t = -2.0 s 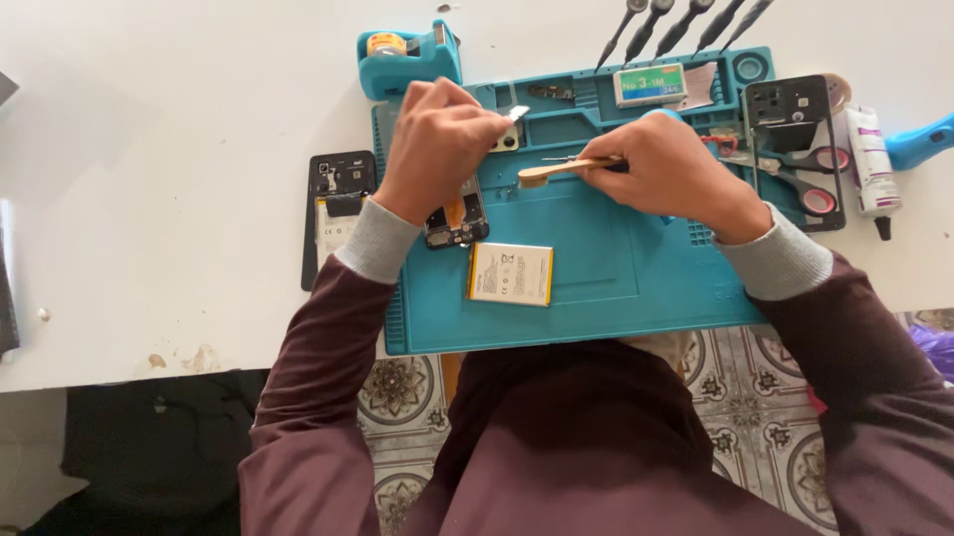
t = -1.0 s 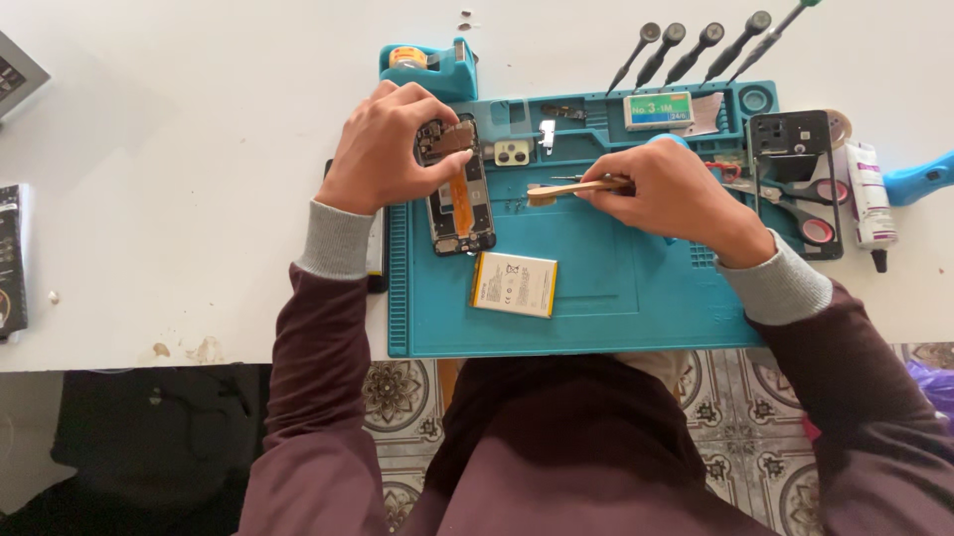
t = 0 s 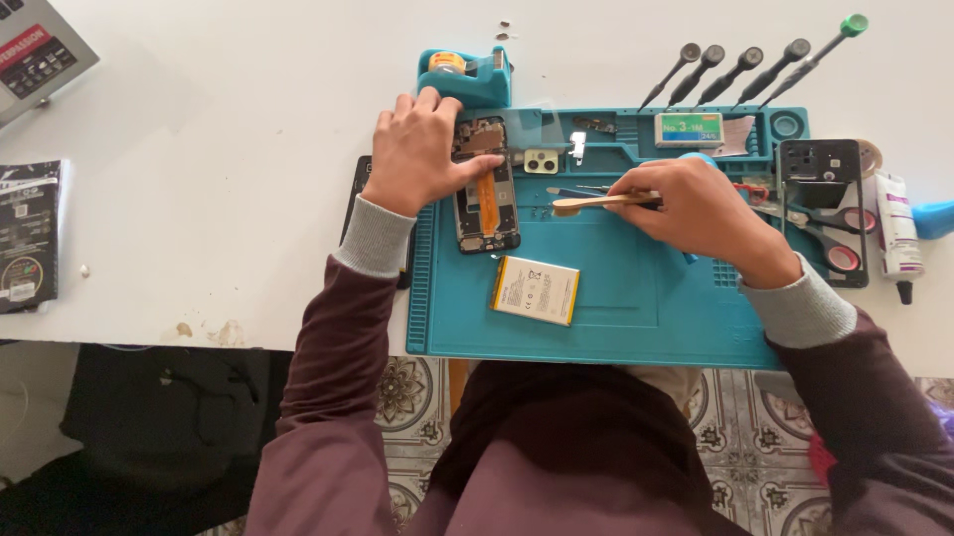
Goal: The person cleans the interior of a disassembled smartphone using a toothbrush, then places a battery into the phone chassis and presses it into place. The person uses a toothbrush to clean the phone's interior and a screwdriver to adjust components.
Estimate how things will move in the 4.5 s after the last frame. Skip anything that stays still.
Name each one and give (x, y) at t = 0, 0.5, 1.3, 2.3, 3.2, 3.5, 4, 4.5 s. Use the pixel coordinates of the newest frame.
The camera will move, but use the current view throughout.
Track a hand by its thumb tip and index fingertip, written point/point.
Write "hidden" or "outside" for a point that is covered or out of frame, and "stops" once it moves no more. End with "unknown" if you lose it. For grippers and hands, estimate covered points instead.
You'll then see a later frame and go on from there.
wooden toothbrush: (602, 201) (615, 185) (655, 119) (638, 103) (613, 132) (619, 135) (593, 133) (612, 126)
open phone chassis with orange flex cable: (484, 185) (504, 167) (571, 142) (554, 136) (555, 131) (550, 139) (567, 127) (578, 130)
left hand: (499, 169)/(446, 118) (523, 141)/(465, 100) (573, 145)/(585, 64) (569, 148)/(584, 78) (567, 158)/(588, 62) (565, 166)/(586, 74) (582, 149)/(597, 63) (590, 151)/(604, 76)
right hand: (613, 209)/(613, 194) (625, 194)/(624, 180) (659, 137)/(664, 129) (645, 136)/(638, 112) (626, 149)/(621, 121) (628, 153)/(620, 126) (636, 150)/(644, 153) (651, 132)/(668, 146)

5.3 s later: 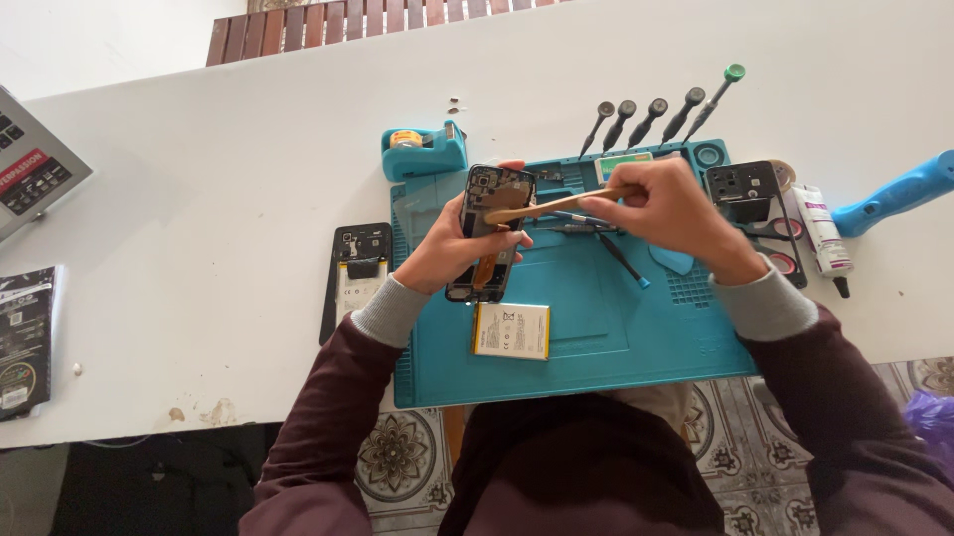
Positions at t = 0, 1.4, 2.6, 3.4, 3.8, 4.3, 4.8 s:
wooden toothbrush: (549, 205) (545, 209) (548, 198) (535, 214) (534, 218) (536, 222) (543, 215)
open phone chassis with orange flex cable: (490, 234) (489, 234) (492, 250) (495, 261) (489, 261) stops
left hand: (516, 239)/(518, 175) (504, 223)/(510, 188) (507, 241)/(499, 169) (509, 253)/(506, 184) (506, 252)/(501, 185) (510, 255)/(508, 186) (499, 250)/(497, 186)
right hand: (588, 207)/(606, 208) (590, 211)/(603, 222) (596, 207)/(609, 227) (584, 225)/(600, 242) (583, 230)/(599, 248) (588, 226)/(587, 227) (598, 219)/(592, 195)

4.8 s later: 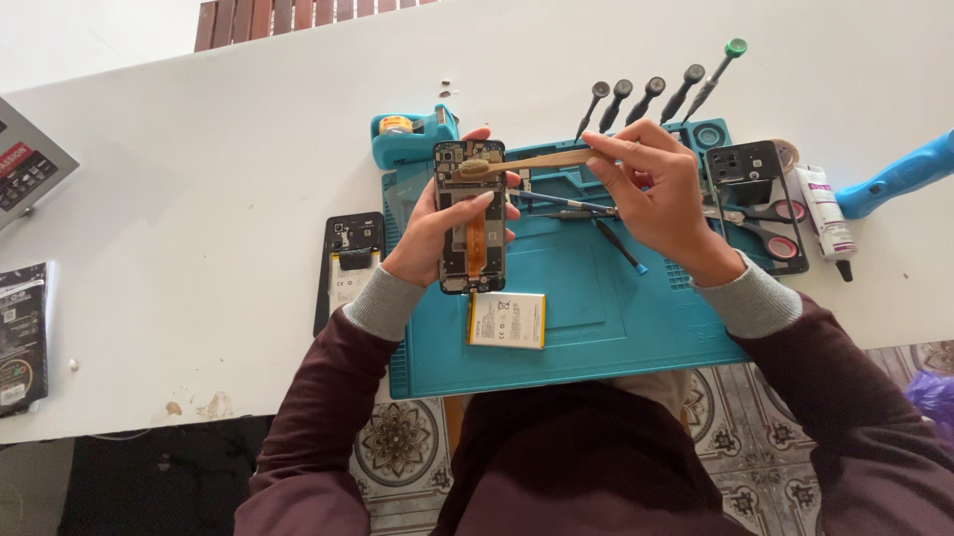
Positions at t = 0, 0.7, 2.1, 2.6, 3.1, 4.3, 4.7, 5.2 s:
wooden toothbrush: (531, 161) (531, 151) (528, 159) (512, 168) (495, 162) (508, 149) (524, 128) (528, 164)
open phone chassis with orange flex cable: (471, 216) (474, 215) (478, 214) (464, 216) (442, 220) (448, 197) (457, 194) (466, 193)
left hand: (484, 199)/(481, 132) (488, 198)/(489, 130) (492, 196)/(487, 131) (480, 201)/(472, 132) (457, 210)/(458, 136) (463, 185)/(451, 112) (478, 189)/(471, 110) (487, 182)/(480, 102)
right hand: (591, 163)/(584, 136) (589, 164)/(584, 137) (583, 177)/(578, 153) (568, 191)/(556, 166) (555, 174)/(555, 186) (567, 162)/(569, 182) (587, 132)/(588, 159) (589, 148)/(592, 166)

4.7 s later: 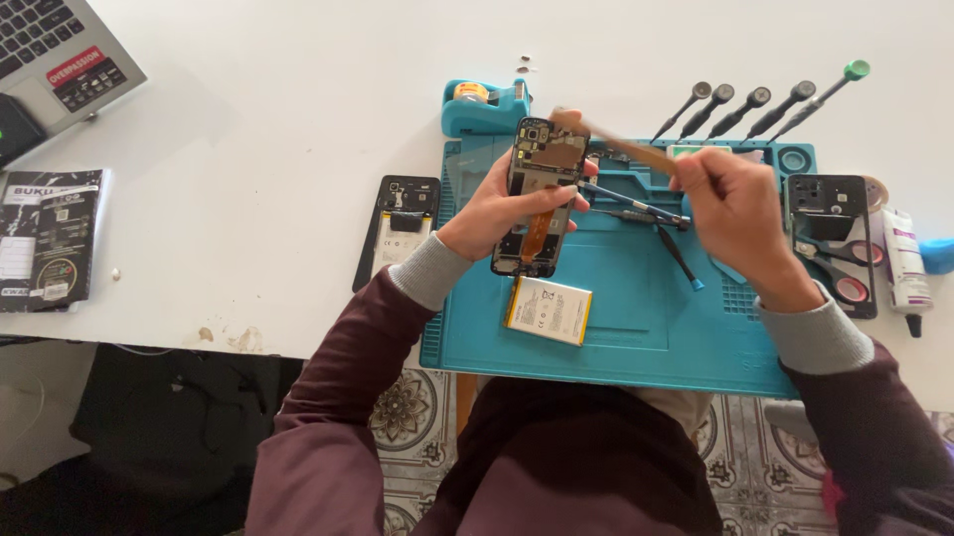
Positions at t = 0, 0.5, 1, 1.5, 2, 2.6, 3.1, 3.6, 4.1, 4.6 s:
wooden toothbrush: (616, 143) (611, 179) (636, 152) (608, 180) (605, 183) (592, 199) (589, 197) (603, 184) (618, 170) (642, 146)
open phone chassis with orange flex cable: (538, 198) (548, 199) (550, 194) (553, 200) (548, 200) (550, 220) (546, 216) (544, 207) (534, 193) (551, 199)
left hand: (563, 199)/(569, 117) (575, 194)/(579, 111) (577, 181)/(576, 106) (578, 195)/(581, 114) (574, 194)/(576, 115) (576, 218)/(589, 139) (568, 205)/(579, 130) (562, 194)/(573, 117) (538, 172)/(547, 99) (561, 178)/(568, 103)
right hand: (681, 159)/(674, 185) (679, 176)/(676, 193) (703, 165)/(697, 190) (673, 184)/(676, 206) (669, 188)/(671, 208) (657, 193)/(663, 209) (654, 196)/(660, 213) (668, 183)/(673, 204) (689, 168)/(687, 190) (713, 159)/(706, 185)

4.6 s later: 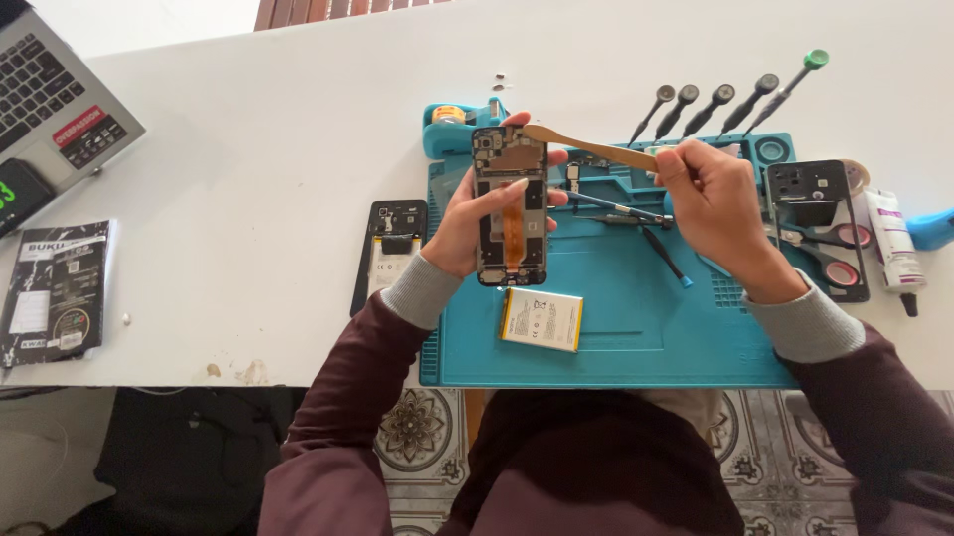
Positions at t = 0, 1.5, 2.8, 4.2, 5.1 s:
wooden toothbrush: (593, 147) (581, 165) (560, 219) (560, 202) (569, 174)
open phone chassis with orange flex cable: (510, 205) (522, 215) (448, 172) (448, 167) (498, 186)
left hand: (514, 185)/(518, 114) (543, 210)/(536, 131) (442, 143)/(412, 96) (431, 140)/(454, 103) (509, 183)/(492, 134)
right hand: (659, 153)/(659, 178) (642, 175)/(645, 196) (616, 214)/(636, 232) (617, 195)/(631, 213) (620, 187)/(618, 201)

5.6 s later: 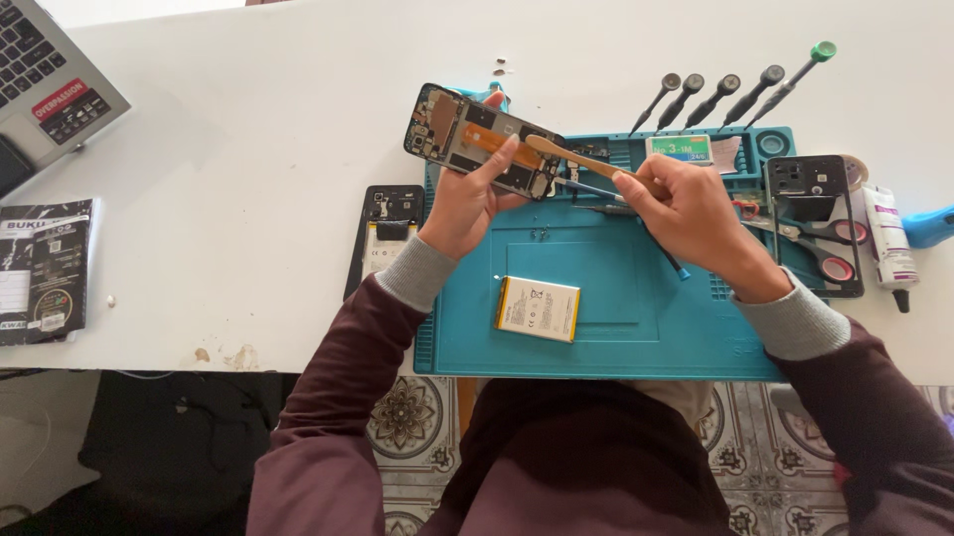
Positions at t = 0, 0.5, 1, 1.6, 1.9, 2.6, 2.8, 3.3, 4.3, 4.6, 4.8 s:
wooden toothbrush: (589, 162) (596, 162) (579, 167) (596, 174) (596, 173) (587, 192) (570, 190) (584, 177) (594, 177) (599, 164) (592, 169)
open phone chassis with orange flex cable: (481, 143) (478, 140) (480, 141) (478, 142) (477, 143) (480, 145) (483, 147) (484, 144) (493, 154) (489, 166) (493, 168)
left hand: (509, 144)/(499, 97) (503, 140)/(491, 94) (503, 140)/(498, 98) (472, 124)/(502, 104) (481, 128)/(498, 102) (499, 137)/(502, 113) (504, 140)/(504, 118) (506, 140)/(506, 123) (526, 167)/(510, 133) (526, 172)/(495, 122) (529, 177)/(499, 130)
right hand: (619, 180)/(639, 198) (627, 172)/(650, 196) (625, 183)/(647, 202) (625, 183)/(647, 204) (626, 183)/(650, 206) (616, 200)/(639, 214) (608, 209)/(620, 213) (620, 197)/(638, 198) (623, 198)/(643, 205) (624, 190)/(643, 202) (618, 191)/(635, 200)

